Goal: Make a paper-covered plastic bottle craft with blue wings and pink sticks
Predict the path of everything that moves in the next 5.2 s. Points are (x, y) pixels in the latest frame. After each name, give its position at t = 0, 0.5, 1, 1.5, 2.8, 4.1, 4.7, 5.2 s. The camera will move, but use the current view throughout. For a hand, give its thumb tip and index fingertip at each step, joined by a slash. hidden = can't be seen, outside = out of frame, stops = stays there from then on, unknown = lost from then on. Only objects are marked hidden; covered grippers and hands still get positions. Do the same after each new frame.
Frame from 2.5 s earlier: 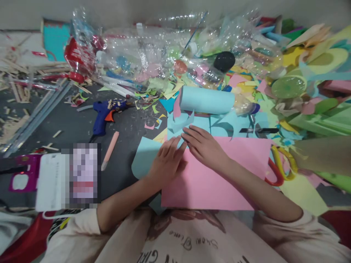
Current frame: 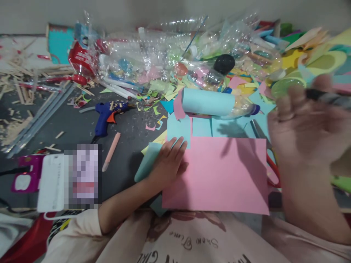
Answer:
black pen: hidden (207, 153) (230, 141) (225, 144) (228, 143) (176, 122) stops
blue paper wing cutout: (149, 161) (148, 159) (148, 159) (148, 159) (149, 162) (175, 149) (166, 141) (166, 135)
left hand: (187, 162)/(187, 144) (186, 162)/(188, 145) (185, 160)/(190, 145) (185, 160)/(191, 144) (185, 161)/(192, 144) (172, 172)/(173, 157) (165, 154)/(170, 140) (167, 147)/(169, 134)

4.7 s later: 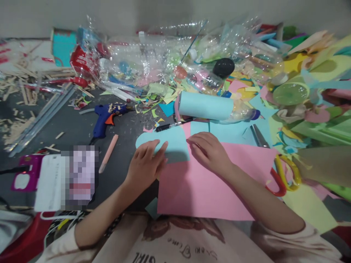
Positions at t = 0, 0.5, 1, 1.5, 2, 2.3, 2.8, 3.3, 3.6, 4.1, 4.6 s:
large pink paper sheet: (213, 182) (213, 182) (213, 182) (213, 182) (212, 181) (215, 183) (208, 179) (206, 189) (201, 180) (200, 181) (194, 181)
black pen: (173, 125) (173, 125) (175, 125) (176, 126) (166, 128) stops
blue paper wing cutout: (163, 145) (164, 138) (165, 142) (150, 136) (153, 136) (150, 136) stops
left hand: (163, 157)/(167, 143) (164, 150)/(167, 137) (164, 134)/(169, 125) (172, 142)/(177, 128) (172, 145)/(174, 128) (173, 145)/(178, 131) (173, 149)/(179, 140) (183, 161)/(190, 134) (185, 150)/(186, 131) (180, 148)/(184, 141) (176, 142)/(178, 136)
right hand: (193, 145)/(184, 143) (188, 150)/(182, 144) (187, 151)/(181, 143) (181, 153)/(177, 138) (198, 140)/(198, 144) (209, 148)/(206, 154) (221, 142)/(212, 144) (212, 134)/(201, 142) (200, 140)/(185, 144) (188, 139)/(180, 136) (189, 142)/(195, 149)

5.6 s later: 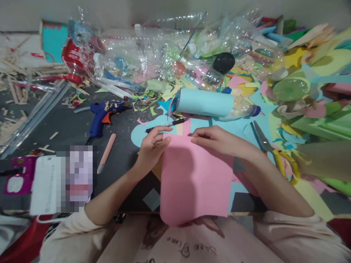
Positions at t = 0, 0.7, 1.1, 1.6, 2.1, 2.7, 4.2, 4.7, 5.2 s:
large pink paper sheet: (196, 179) (198, 179) (216, 189) (209, 186) (198, 185) (202, 182) (214, 172) hidden hidden
left hand: (172, 137)/(172, 133) (169, 136)/(169, 135) (167, 136)/(167, 124) (168, 137)/(167, 125) (163, 134)/(155, 145) (168, 139)/(154, 152) (173, 170)/(164, 181) (159, 166)/(153, 167) (179, 161)/(186, 151)
right hand: (190, 139)/(199, 147) (189, 136)/(200, 145) (191, 135)/(203, 143) (191, 136)/(201, 144) (190, 139)/(202, 146) (193, 137)/(206, 144) (234, 120)/(234, 126) unknown

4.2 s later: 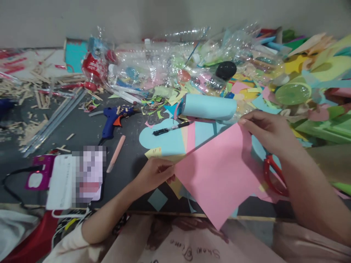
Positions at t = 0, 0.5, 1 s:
left hand: (180, 169)/(170, 180) (165, 165)/(159, 167) (186, 160)/(192, 152)

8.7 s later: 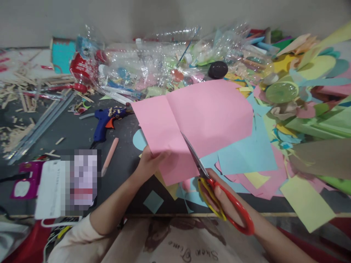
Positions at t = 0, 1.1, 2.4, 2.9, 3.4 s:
large pink paper sheet: (197, 124) (203, 128) (200, 137) (204, 142) (206, 141)
left hand: (172, 150)/(168, 152) (170, 147)/(168, 150) (168, 146)/(163, 147) (172, 151)/(167, 153) (172, 150)/(166, 153)

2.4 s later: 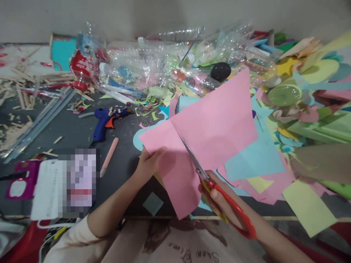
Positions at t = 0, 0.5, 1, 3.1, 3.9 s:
large pink paper sheet: (202, 139) (205, 143) (207, 143) (253, 161) (253, 161)
small pink paper rectangle: hidden hidden hidden (181, 173) (186, 158)
red and yellow scissors: hidden (208, 179) hidden (256, 152) (258, 153)
left hand: (169, 147)/(164, 148) (173, 152)/(167, 155) (173, 151)/(167, 154) (178, 156)/(164, 166) (174, 151)/(174, 136)

